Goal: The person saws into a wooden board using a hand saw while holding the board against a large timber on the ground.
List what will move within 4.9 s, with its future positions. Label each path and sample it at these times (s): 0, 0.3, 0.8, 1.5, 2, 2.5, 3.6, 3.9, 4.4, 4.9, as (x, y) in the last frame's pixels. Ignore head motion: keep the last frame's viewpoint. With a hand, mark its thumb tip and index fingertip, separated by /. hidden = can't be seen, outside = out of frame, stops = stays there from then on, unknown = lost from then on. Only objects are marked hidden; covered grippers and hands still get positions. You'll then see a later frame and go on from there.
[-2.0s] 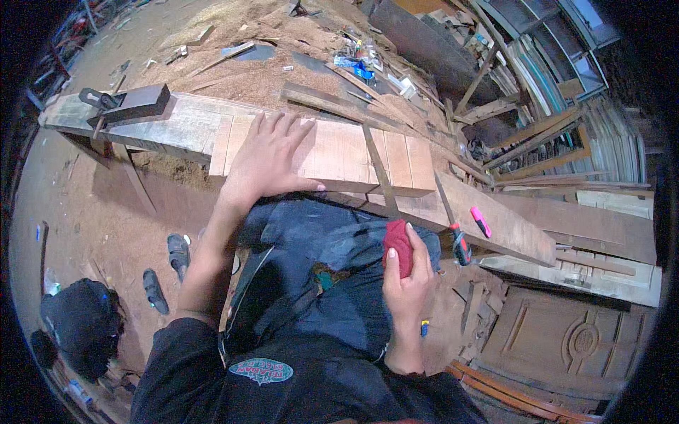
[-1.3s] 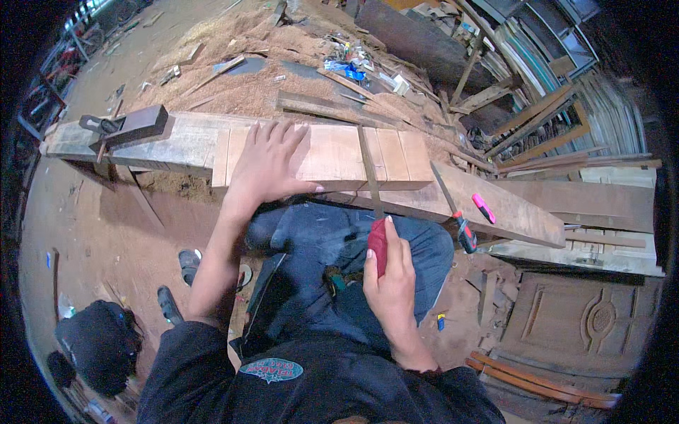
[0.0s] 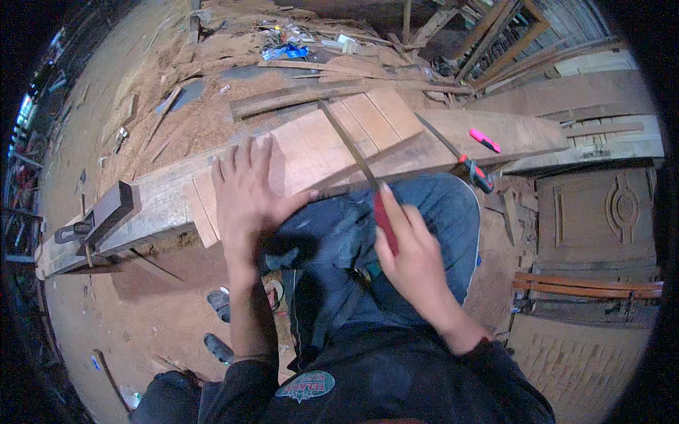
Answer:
hand saw with red cloth-wrapped handle: (369, 177) (380, 181) (369, 165) (353, 146) (365, 171) (363, 158) (404, 196) (371, 148) (374, 146) (394, 218)
curved wooden board with saw cuts: (303, 159) (306, 155) (324, 160) (315, 147) (314, 150) (318, 150) (302, 162) (305, 159) (309, 159) (303, 157)
left hand: (311, 194)/(264, 138) (312, 192)/(265, 137) (315, 200)/(276, 135) (322, 179)/(286, 117) (319, 182)/(286, 118) (328, 181)/(294, 119) (339, 173)/(298, 121) (348, 178)/(302, 117) (344, 177)/(304, 114) (332, 167)/(289, 113)
right hand: (380, 232)/(387, 186) (396, 240)/(400, 196) (380, 210)/(384, 167) (360, 182)/(365, 166) (378, 224)/(384, 182) (372, 202)/(378, 170) (418, 250)/(419, 229) (384, 190)/(388, 174) (386, 183)/(392, 177) (414, 266)/(414, 241)

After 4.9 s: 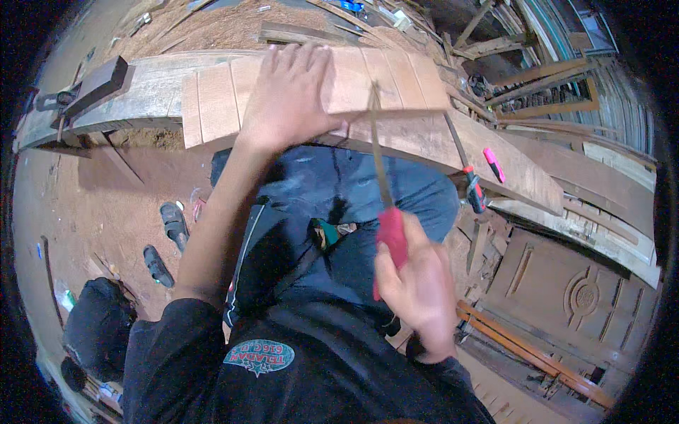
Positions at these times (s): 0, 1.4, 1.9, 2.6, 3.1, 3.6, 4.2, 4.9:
hand saw with red cloth-wrapped handle: (384, 191) (383, 187) (400, 154) (403, 162) (451, 178) (465, 124) (499, 110) (506, 86)
curved wooden board with saw cuts: (316, 93) (305, 110) (311, 102) (328, 90) (330, 93) (332, 91) (348, 104) (362, 82)
left hand: (340, 116)/(323, 44) (304, 153)/(309, 70) (307, 144)/(314, 63) (328, 122)/(332, 55) (162, 159)/(152, 138) (181, 129)/(183, 123) (177, 85)/(161, 116) (244, 34)/(200, 21)
right hand: (385, 249)/(394, 223) (365, 230)/(359, 216) (391, 191)/(370, 185) (386, 196)/(375, 192) (437, 204)/(423, 188) (454, 143)/(439, 130) (490, 128)/(472, 118) (489, 103)/(471, 97)

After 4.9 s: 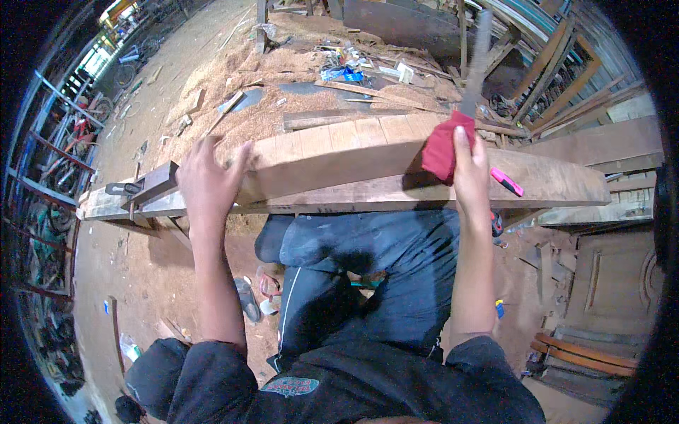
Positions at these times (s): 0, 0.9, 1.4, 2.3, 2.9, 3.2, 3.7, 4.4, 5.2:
hand saw with red cloth-wrapped handle: (470, 101) (391, 190) (388, 188) (387, 193) (386, 191) (388, 186) (385, 191) (392, 206) (387, 197)
left hand: (248, 145)/(219, 139) (338, 167)/(300, 141) (341, 168)/(306, 141) (339, 168)/(301, 144) stops
right hand: (460, 126)/(447, 127) (398, 236)/(407, 193) (393, 235)/(403, 190) (389, 245)/(398, 199) (391, 242)/(398, 195) (395, 238)/(400, 191) (388, 243)/(398, 195) (395, 256)/(406, 206) (390, 247)/(401, 200)

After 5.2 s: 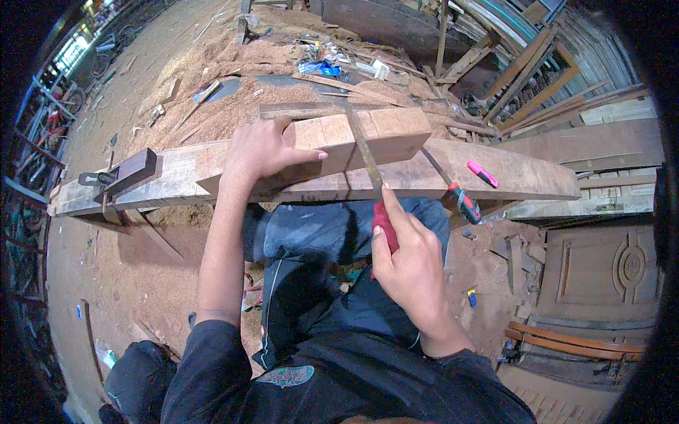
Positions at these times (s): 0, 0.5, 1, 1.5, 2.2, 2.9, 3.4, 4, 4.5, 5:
hand saw with red cloth-wrapped handle: (377, 183) (377, 183) (380, 187) (377, 178) (383, 181) (383, 186) (397, 203) (403, 175) (434, 175) (410, 224)
curved wooden board with saw cuts: (315, 147) (314, 148) (315, 146) (316, 144) (317, 145) (315, 148) (316, 146) (316, 156) (311, 178) (322, 183)
left hand: (323, 157)/(284, 133) (322, 157)/(286, 130) (320, 156)/(279, 133) (321, 156)/(281, 132) (323, 157)/(284, 130) (323, 159)/(282, 132) (322, 159)/(284, 130) (317, 179)/(281, 141) (308, 201)/(281, 156) (301, 224)/(316, 173)
right hand: (380, 232)/(390, 186) (380, 232)/(390, 185) (385, 248)/(393, 199) (382, 231)/(389, 187) (385, 231)/(392, 185) (388, 243)/(397, 195) (403, 253)/(409, 207) (408, 221)/(417, 203) (434, 234)/(438, 220) (408, 266)/(412, 257)

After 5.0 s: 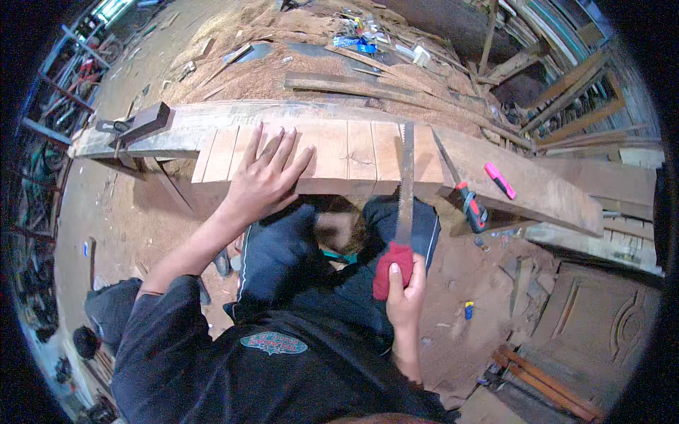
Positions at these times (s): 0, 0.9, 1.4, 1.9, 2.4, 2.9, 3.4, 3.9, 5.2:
hand saw with red cloth-wrapped handle: (405, 217) (439, 197) (405, 79) (378, 70) (372, 68) (373, 68) (390, 86) (385, 191) (385, 216)
curved wooden board with saw cuts: (317, 156) (322, 141) (317, 143) (321, 141) (323, 130) (325, 129) (322, 134) stops
left hand: (290, 194)/(310, 144) (283, 170)/(270, 107) (297, 179)/(279, 113) (293, 173)/(275, 110) (292, 161)/(272, 104) (289, 158)/(272, 103) (293, 166)/(273, 110) (316, 170)/(304, 101) (313, 164)/(303, 98)
right hand: (392, 262)/(399, 253) (427, 249)/(447, 234) (406, 114)/(421, 97) (382, 98)/(395, 84) (372, 89)/(387, 76) (372, 88)/(386, 73) (397, 128)/(411, 106) (389, 239)/(407, 215) (381, 279)/(395, 231)

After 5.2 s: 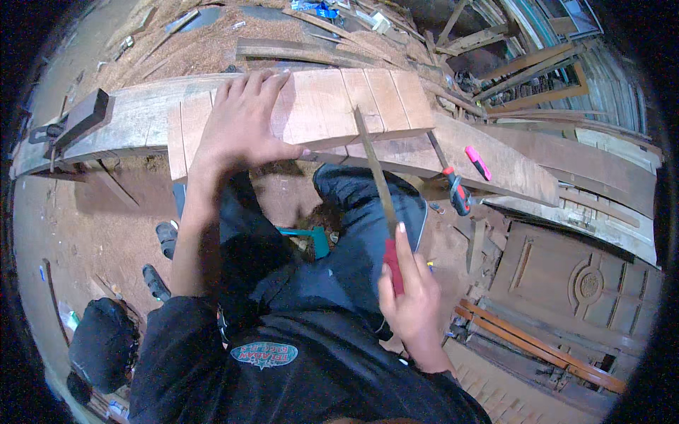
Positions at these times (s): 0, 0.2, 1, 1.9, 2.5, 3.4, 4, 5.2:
hand saw with red cloth-wrapped handle: (387, 207) (385, 200) (374, 146) (383, 212) (358, 205) (341, 168) (305, 170) (314, 163)
metal file with red and dark grey handle: (447, 169) (447, 169) (447, 169) (447, 169) (447, 169) (448, 167) (396, 201) (379, 174)
left hand: (295, 149)/(282, 71) (296, 146)/(284, 70) (302, 143)/(289, 65) (309, 213)/(309, 204) (333, 252)/(323, 226) (315, 221)/(297, 212) (285, 216)/(280, 205) (309, 217)/(308, 198)
right hand: (387, 271)/(402, 223) (388, 268)/(400, 224) (372, 198)/(384, 149) (350, 247)/(363, 232) (335, 240)/(339, 229) (445, 177)/(457, 173) (402, 228)/(411, 194) (385, 198)/(392, 164)

